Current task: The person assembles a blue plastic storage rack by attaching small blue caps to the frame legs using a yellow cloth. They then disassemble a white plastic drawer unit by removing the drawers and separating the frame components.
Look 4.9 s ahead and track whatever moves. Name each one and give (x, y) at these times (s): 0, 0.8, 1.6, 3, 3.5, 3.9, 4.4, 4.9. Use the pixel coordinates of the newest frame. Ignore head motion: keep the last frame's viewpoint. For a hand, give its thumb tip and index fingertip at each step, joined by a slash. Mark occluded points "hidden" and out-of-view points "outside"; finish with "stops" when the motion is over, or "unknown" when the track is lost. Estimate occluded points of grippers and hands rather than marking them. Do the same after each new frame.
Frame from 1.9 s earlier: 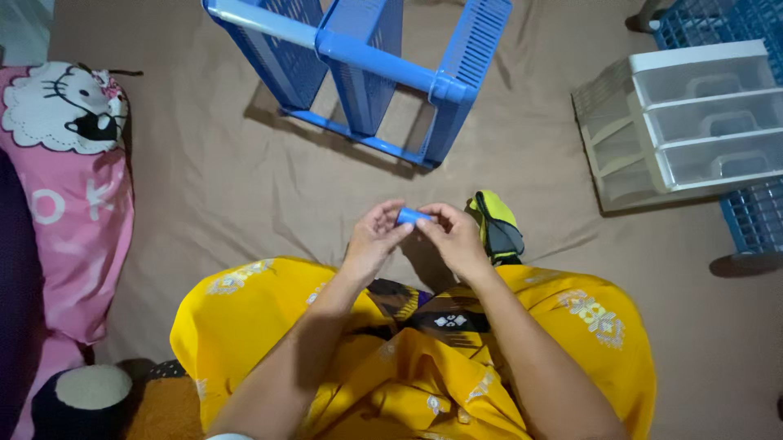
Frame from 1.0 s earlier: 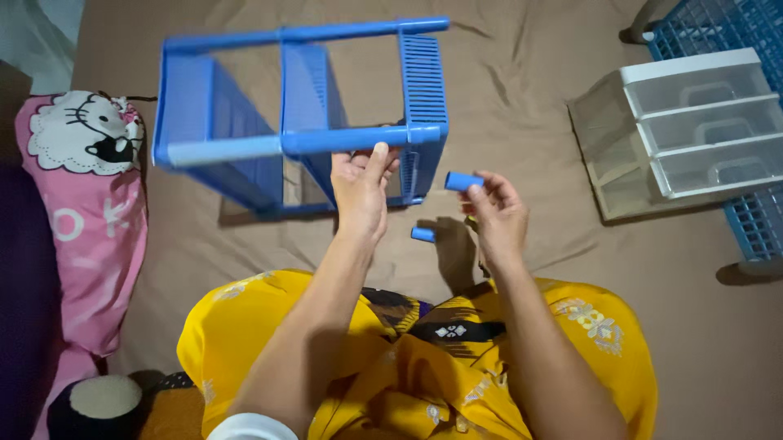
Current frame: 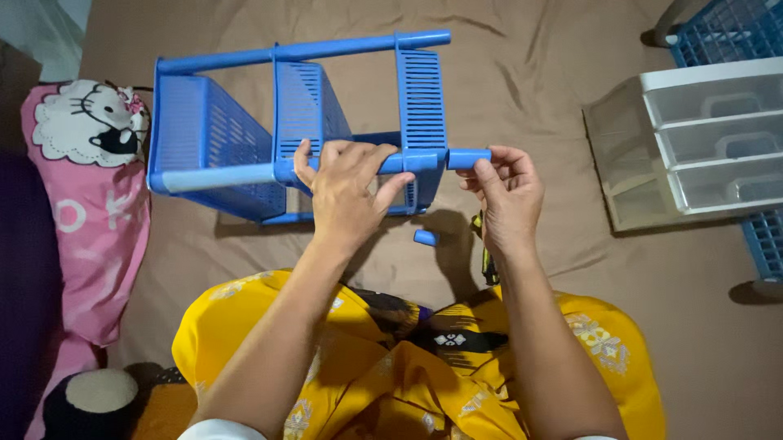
blue three-tier plastic rack: (303, 132) (303, 132) (310, 130) (295, 130) (319, 126) (329, 125) (329, 140) (329, 142)
small blue leg cap: (469, 159) (456, 164) (458, 163) (443, 149) (456, 51) (455, 35) hidden hidden
left hand: (411, 180)/(394, 155) (413, 183)/(395, 157) (397, 177)/(403, 145) (370, 173)/(385, 140) (388, 251)/(378, 209) (388, 234)/(395, 211) (393, 204)/(390, 172) (422, 257)/(434, 242)
right hand: (481, 161)/(490, 149) (468, 166)/(477, 156) (428, 188)/(477, 157) (395, 199)/(446, 160) (400, 156)/(424, 161) (421, 145)/(442, 148) (488, 231)/(506, 210) (473, 234)/(490, 211)

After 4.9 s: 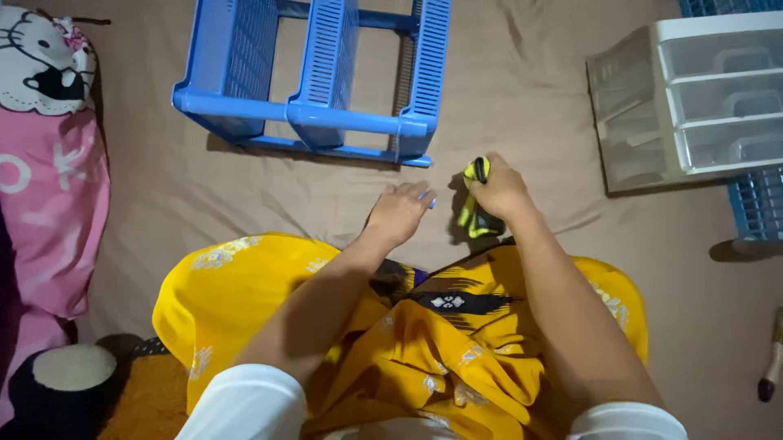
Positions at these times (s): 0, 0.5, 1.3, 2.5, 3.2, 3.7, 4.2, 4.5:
small blue leg cap: (428, 202) (391, 190) (393, 193) (399, 188) (392, 182) (388, 180) (391, 182) (395, 181)
yellow and grey cloth: (480, 199) (448, 201) (399, 196) (407, 126) (392, 133) (400, 186) (473, 173) (499, 190)
left hand: (418, 208)/(430, 192) (387, 191)/(389, 177) (395, 197)/(403, 180) (400, 192)/(401, 171) (393, 187)/(389, 165) (382, 182)/(383, 161) (382, 186)/(383, 169) (386, 186)/(385, 169)
right hand: (470, 185)/(488, 161) (447, 188)/(454, 171) (410, 202)/(418, 181) (429, 133)/(443, 116) (422, 164)/(428, 133) (412, 188)/(418, 174) (483, 181)/(487, 162) (453, 188)/(463, 161)

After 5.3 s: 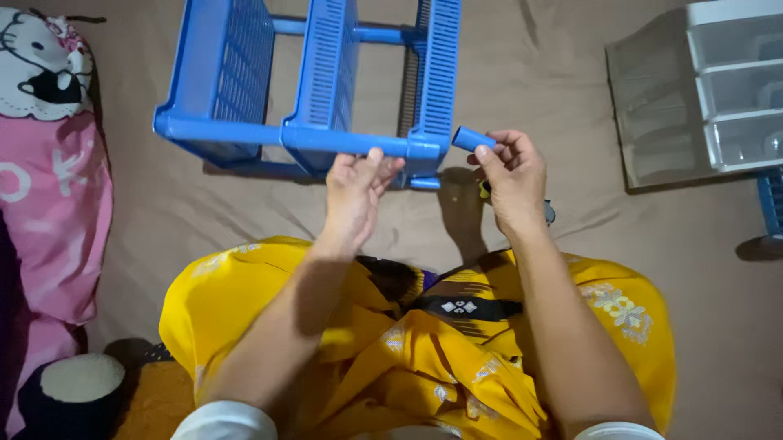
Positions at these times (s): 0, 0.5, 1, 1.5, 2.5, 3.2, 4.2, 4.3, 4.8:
blue three-tier plastic rack: (316, 88) (310, 95) (309, 100) (315, 102) (326, 108) (324, 107) (370, 45) (367, 39) (390, 66)
small blue leg cap: hidden hidden hidden hidden hidden hidden (500, 108) (497, 105) (534, 134)
small blue leg cap: (473, 141) (465, 147) (455, 153) (454, 154) (466, 153) (467, 155) (361, 200) (356, 194) (363, 215)
yellow and grey cloth: (520, 205) (520, 205) (520, 205) (520, 205) (520, 205) (520, 205) (486, 199) (487, 202) (455, 177)
left hand: (376, 152)/(375, 145) (376, 159)/(376, 151) (379, 158)/(380, 152) (387, 162)/(388, 154) (373, 156)/(398, 151) (382, 157)/(406, 155) (348, 166)/(336, 129) (350, 159)/(327, 124) (352, 159)/(329, 119)
right hand: (480, 148)/(486, 133) (471, 151)/(476, 136) (460, 156)/(464, 141) (459, 157)/(465, 142) (427, 168)/(483, 147) (430, 169)/(484, 150) (493, 199)/(505, 176) (489, 186)/(504, 164) (451, 188)/(466, 153)

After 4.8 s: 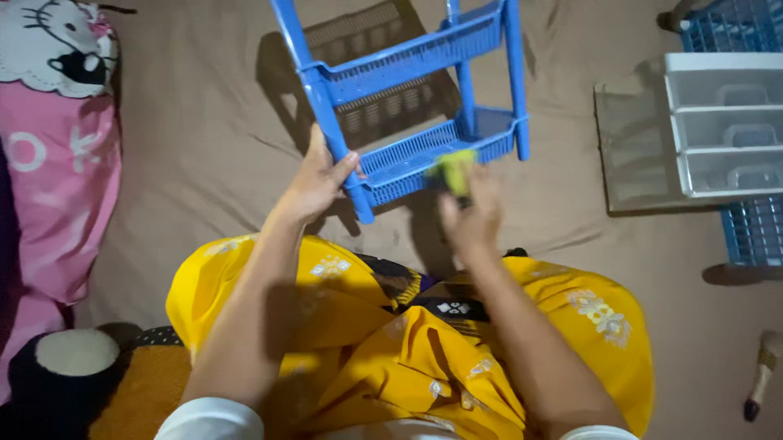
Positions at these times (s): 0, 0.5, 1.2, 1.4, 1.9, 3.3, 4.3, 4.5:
blue three-tier plastic rack: (404, 73) (399, 76) (415, 63) (418, 61) (394, 66) (432, 57) (388, 36) (363, 33)
yellow and grey cloth: (455, 175) (482, 166) (471, 174) (466, 183) (485, 201) (490, 282) stops
left hand: (357, 157)/(339, 120) (356, 156)/(338, 116) (357, 159)/(345, 122) (348, 158)/(331, 122) (328, 156)/(314, 141) (342, 155)/(331, 156) (350, 164)/(343, 160) (341, 155)/(330, 157)
right hand: (446, 192)/(462, 160) (470, 183)/(483, 153) (480, 178)/(496, 150) (475, 179)/(491, 150) (488, 182)/(510, 170) (468, 173)/(485, 153) (426, 177)/(440, 172) (408, 170)/(424, 165)

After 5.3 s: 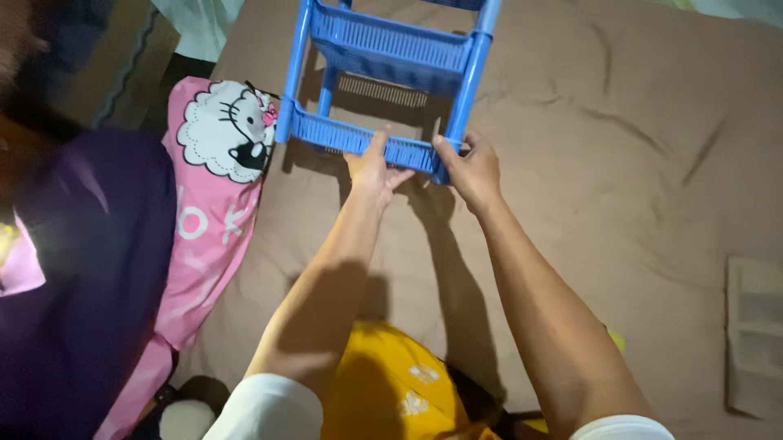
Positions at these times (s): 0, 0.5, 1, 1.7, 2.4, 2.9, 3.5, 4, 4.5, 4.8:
blue three-tier plastic rack: (385, 67) (388, 26) (371, 17) (364, 16) (336, 94) stops
white plastic drawer unit: (756, 336) (756, 336) (756, 336) (756, 336) (756, 336) (756, 336) outside outside (727, 206) (606, 176)
clear plastic drawer: outside outside outside outside outside outside outside outside (716, 267) (606, 233)
left hand: (385, 129)/(364, 133) (390, 77)/(382, 80) (373, 66)/(365, 64) (359, 68)/(314, 85) (440, 200)/(442, 211) (562, 251)/(558, 259) (744, 289)/(693, 265) (744, 294)/(714, 264) (630, 229)/(620, 215) (527, 207)/(522, 193)
right hand: (438, 145)/(449, 145) (441, 109)/(457, 81) (430, 78)/(439, 58) (419, 56)/(416, 63) (514, 220)/(509, 217) (697, 264)/(691, 255) outside outside (681, 275)/(696, 265) (578, 245)/(593, 242)

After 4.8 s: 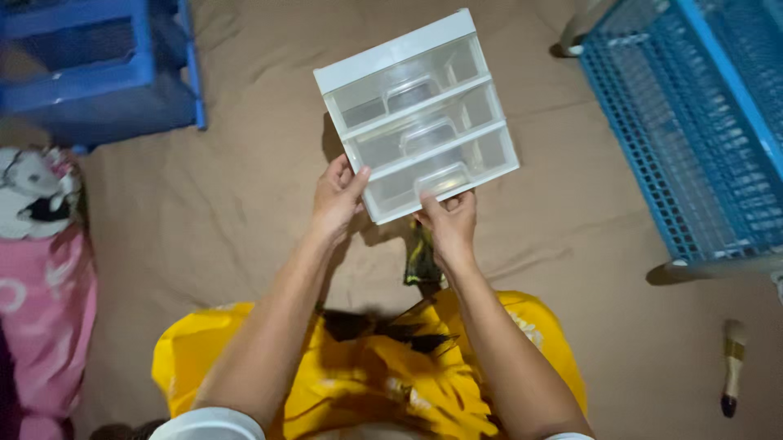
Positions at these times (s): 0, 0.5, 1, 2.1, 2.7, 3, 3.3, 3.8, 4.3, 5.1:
yellow and grey cloth: (422, 259) (422, 259) (415, 250) (476, 241) stops
white plastic drawer unit: (416, 117) (330, 164) (327, 161) (341, 141) (341, 153) (343, 148) (342, 147) (341, 148) (343, 151) (339, 156)
clear plastic drawer: (440, 175) (349, 212) (343, 202) (343, 224) (346, 223) (353, 215) (350, 219) (346, 247) (353, 228) (346, 233)
left hand: (365, 170)/(360, 154) (291, 200)/(296, 190) (301, 202)/(289, 184) (302, 224)/(285, 186) (292, 187)/(284, 159) (291, 180)/(297, 171) (291, 183)/(295, 174) (289, 179)/(293, 170) (291, 186)/(293, 171) (289, 188)/(288, 168)
right hand: (425, 193)/(441, 184) (348, 233)/(360, 228) (412, 243)/(435, 210) (407, 198)/(414, 174) (415, 181)/(421, 161) (381, 219)/(375, 214) (370, 223)/(366, 221) (378, 256)/(374, 251) (379, 230)/(373, 227) (373, 211)/(370, 201)

